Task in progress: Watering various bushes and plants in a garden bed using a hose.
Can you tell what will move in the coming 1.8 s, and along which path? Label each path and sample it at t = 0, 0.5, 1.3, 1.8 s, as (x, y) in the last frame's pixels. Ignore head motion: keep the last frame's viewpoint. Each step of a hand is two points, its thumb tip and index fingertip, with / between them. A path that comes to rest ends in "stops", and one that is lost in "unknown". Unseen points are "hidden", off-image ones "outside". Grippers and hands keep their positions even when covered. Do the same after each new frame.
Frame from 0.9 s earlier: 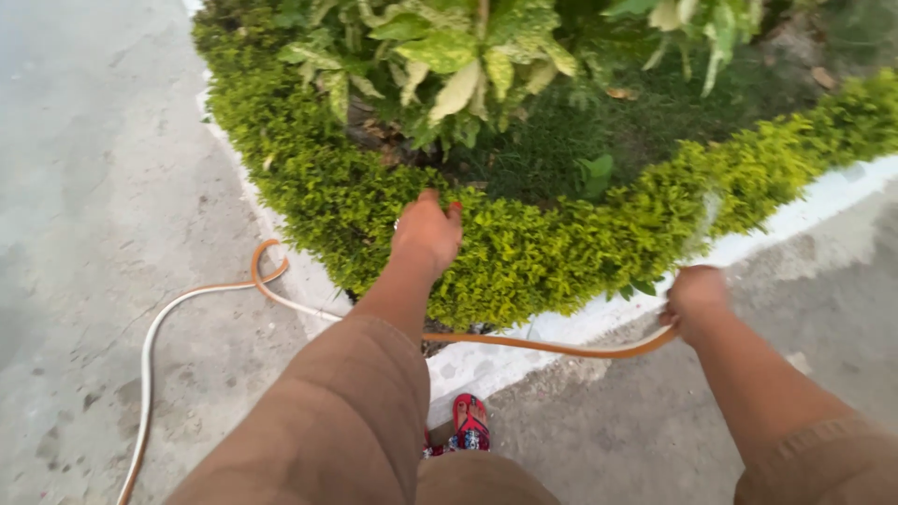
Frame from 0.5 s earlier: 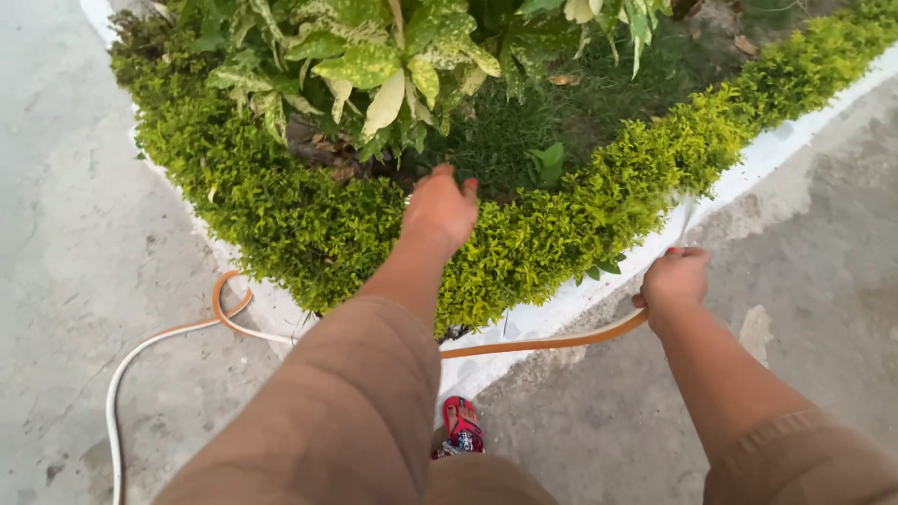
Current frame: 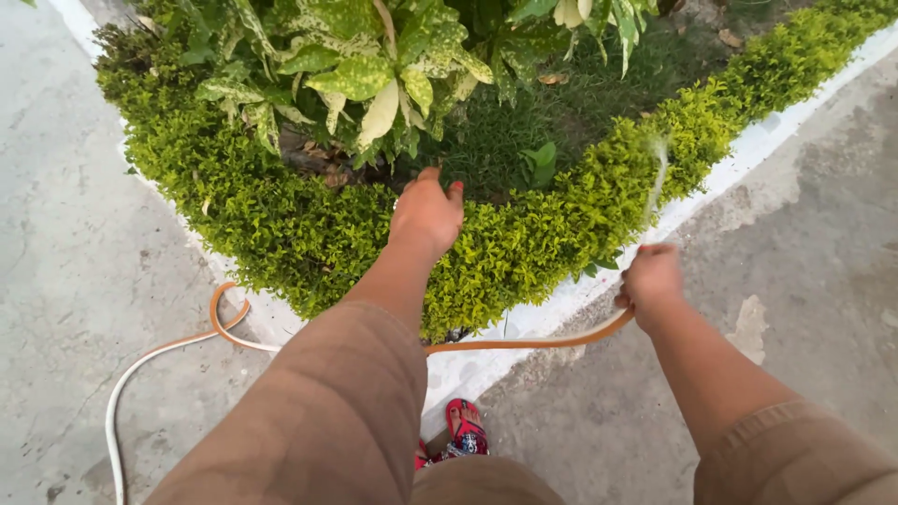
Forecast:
orange and white garden hose: (512, 344) (487, 374) (462, 366) (444, 359)
left hand: (455, 185)/(430, 168) (418, 198)/(397, 186) (348, 242)/(324, 236) (348, 229)/(325, 223)
right hand: (643, 256)/(643, 251) (574, 257)/(570, 258) (540, 278)/(537, 268) (489, 257)/(492, 255)

